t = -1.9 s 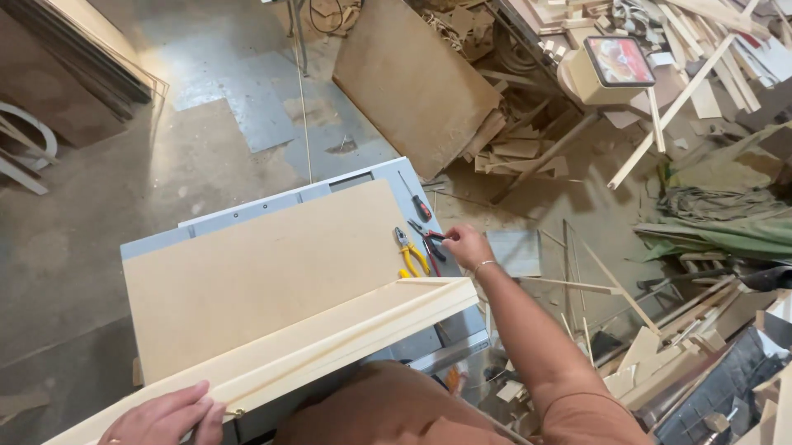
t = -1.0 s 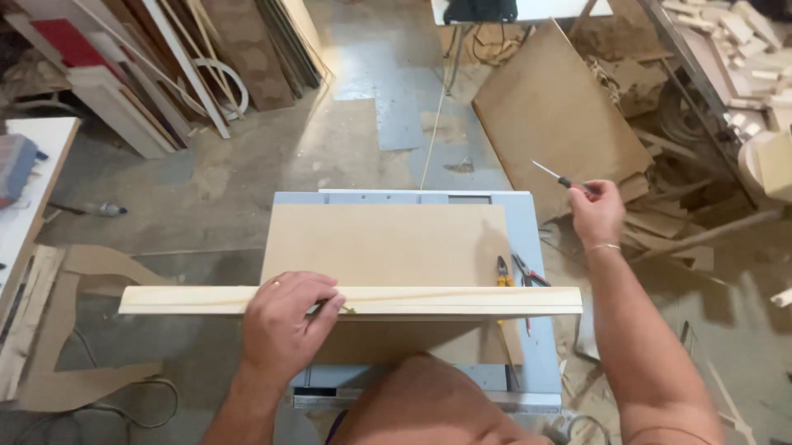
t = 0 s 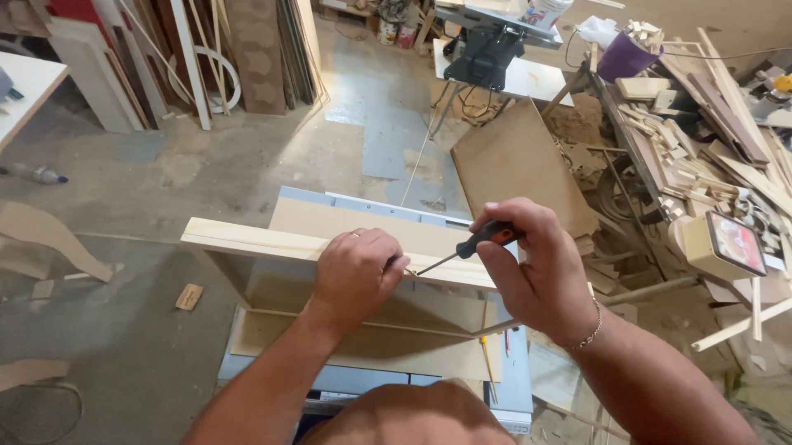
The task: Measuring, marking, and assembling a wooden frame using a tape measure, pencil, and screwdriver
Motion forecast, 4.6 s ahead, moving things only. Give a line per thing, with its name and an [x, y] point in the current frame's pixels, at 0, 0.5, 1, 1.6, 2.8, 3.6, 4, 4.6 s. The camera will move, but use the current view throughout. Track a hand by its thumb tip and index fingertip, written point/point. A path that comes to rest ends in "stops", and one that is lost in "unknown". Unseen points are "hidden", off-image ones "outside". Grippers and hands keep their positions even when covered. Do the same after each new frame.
black and orange screwdriver: [468, 248] [447, 243] [445, 239] [441, 242] [417, 254] [452, 256] [441, 252] [436, 252]
right hand: [485, 240]/[492, 205] [464, 235]/[465, 202] [468, 232]/[467, 195] [461, 233]/[462, 198] [432, 235]/[428, 232] [448, 263]/[466, 249] [435, 248]/[461, 234] [442, 261]/[439, 233]

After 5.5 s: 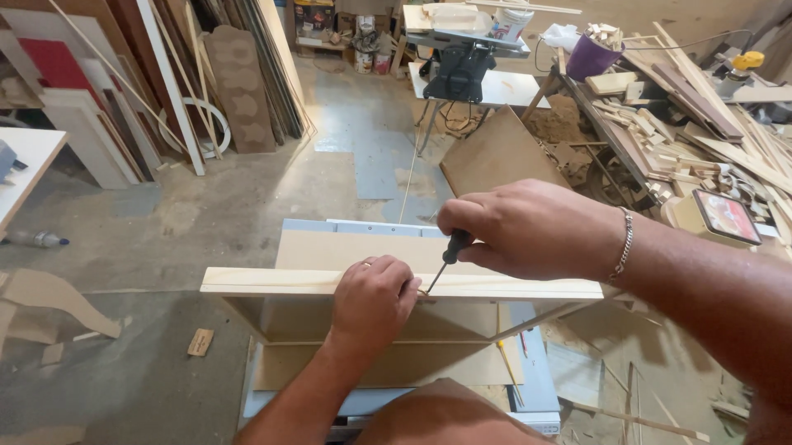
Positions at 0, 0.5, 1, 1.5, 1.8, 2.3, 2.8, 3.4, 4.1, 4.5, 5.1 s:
left hand: [413, 284]/[405, 284] [410, 280]/[406, 283] [411, 282]/[405, 283] [413, 280]/[405, 281] [413, 281]/[407, 281] [413, 279]/[407, 283] [414, 281]/[406, 281] [412, 279]/[406, 283] [423, 303]/[411, 289] stops
right hand: [459, 260]/[461, 235] [451, 258]/[467, 230] [444, 257]/[468, 234] [458, 257]/[464, 235] [455, 262]/[459, 229] [455, 250]/[470, 229] [473, 262]/[459, 253] [458, 255]/[468, 233] [456, 260]/[475, 235] [465, 270]/[471, 245] [458, 262]/[459, 234]

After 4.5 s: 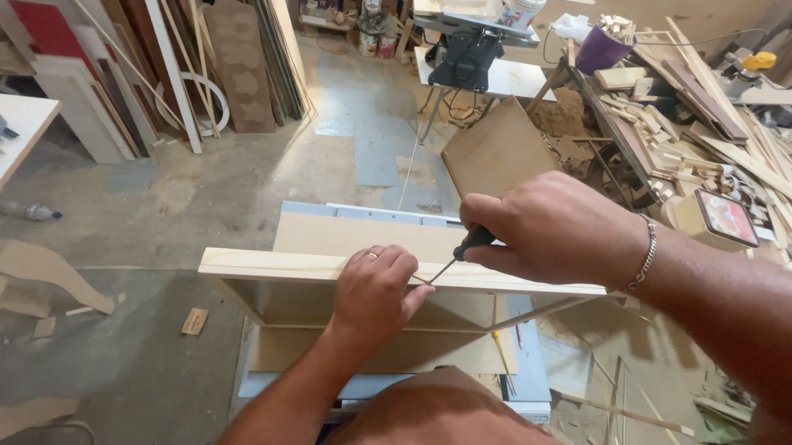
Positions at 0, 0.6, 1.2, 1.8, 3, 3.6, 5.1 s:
wooden frame with clear pane: [390, 289] [390, 289] [389, 290] [389, 290] [393, 291] [402, 292] [434, 315]
black and orange screwdriver: [462, 251] [454, 246] [459, 248] [465, 242] [496, 211] [511, 235] [510, 244]
small brass hook latch: [422, 281] [420, 281] [417, 287] [416, 287] [416, 283] [415, 283] [432, 302]
left hand: [423, 288]/[411, 275] [423, 289]/[411, 274] [423, 291]/[407, 283] [422, 290]/[405, 280] [408, 293]/[408, 273] [397, 278]/[402, 274] [445, 313]/[427, 314]
right hand: [471, 258]/[478, 233] [464, 250]/[467, 221] [471, 248]/[468, 227] [461, 248]/[485, 223] [515, 212]/[516, 190] [518, 243]/[519, 224] [514, 255]/[514, 235]

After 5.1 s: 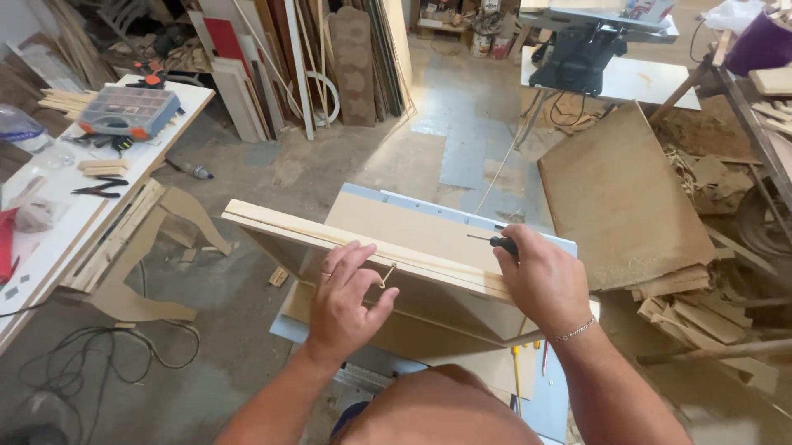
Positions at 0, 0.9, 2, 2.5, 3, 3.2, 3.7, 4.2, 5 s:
wooden frame with clear pane: [394, 290] [403, 276] [381, 277] [390, 267] [401, 261] [410, 268] [379, 253] [359, 237] [350, 236]
black and orange screwdriver: [497, 242] [500, 244] [545, 391] [538, 386] [538, 386] [538, 386] [538, 386] [538, 386] hidden
small brass hook latch: [387, 276] [380, 258] [351, 257] [362, 251] [381, 246] [386, 247] [380, 244] [372, 242] [368, 244]
left hand: [397, 288]/[379, 284] [375, 252]/[364, 239] [350, 247]/[339, 233] [356, 240]/[350, 230] [375, 240]/[365, 229] [371, 239]/[367, 228] [368, 235]/[370, 235] [357, 234]/[352, 239] [354, 237]/[350, 240]
right hand: [501, 255]/[507, 235] [502, 255]/[506, 237] [560, 389]/[560, 395] [552, 382]/[565, 388] [567, 389]/[566, 397] [590, 386]/[586, 391] [559, 326]/[549, 319] [366, 353]/[382, 367] [366, 279]/[371, 283]

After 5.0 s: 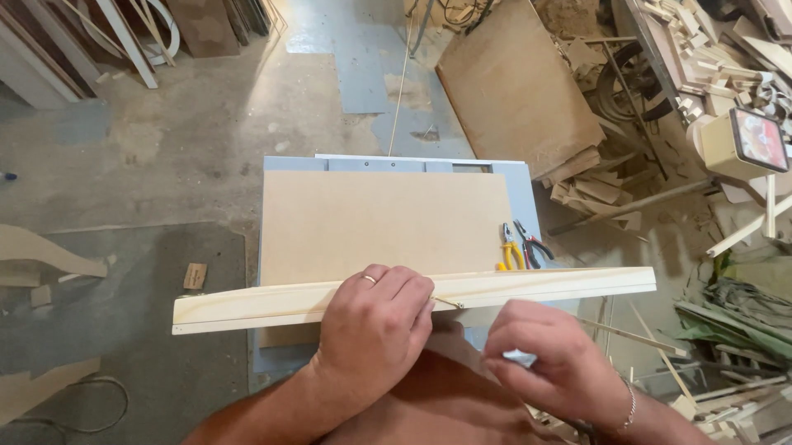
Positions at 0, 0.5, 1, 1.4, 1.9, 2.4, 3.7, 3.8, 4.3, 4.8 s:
right hand: [480, 358]/[490, 361] [469, 281]/[473, 292] [476, 276]/[476, 285] [478, 273]/[479, 283] [494, 299]/[492, 308] [496, 301]/[498, 305] [495, 294]/[494, 297] [495, 294]/[494, 297] [496, 293]/[494, 296] [489, 288]/[487, 290]

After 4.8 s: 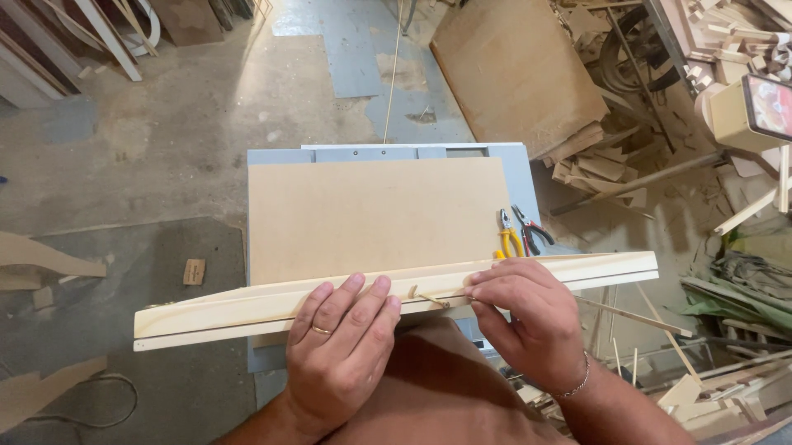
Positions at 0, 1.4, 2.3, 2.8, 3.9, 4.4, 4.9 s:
wooden frame with clear pane: [398, 294] [388, 295] [387, 294] [386, 292] [407, 295] [432, 289] [448, 286]
small brass hook latch: [428, 298] [413, 290] [413, 289] [413, 287] [431, 292] [430, 295] [451, 296]
left hand: [389, 312]/[399, 303] [385, 312]/[394, 300] [382, 311]/[394, 299] [382, 308]/[394, 297] [418, 298]/[410, 282] [429, 293]/[413, 294] [443, 308]/[438, 308]
right hand: [475, 296]/[472, 298] [420, 286]/[422, 292] [418, 285]/[424, 290] [415, 281]/[424, 293] [476, 324]/[470, 325] [462, 309]/[461, 312] [531, 275]/[531, 279]

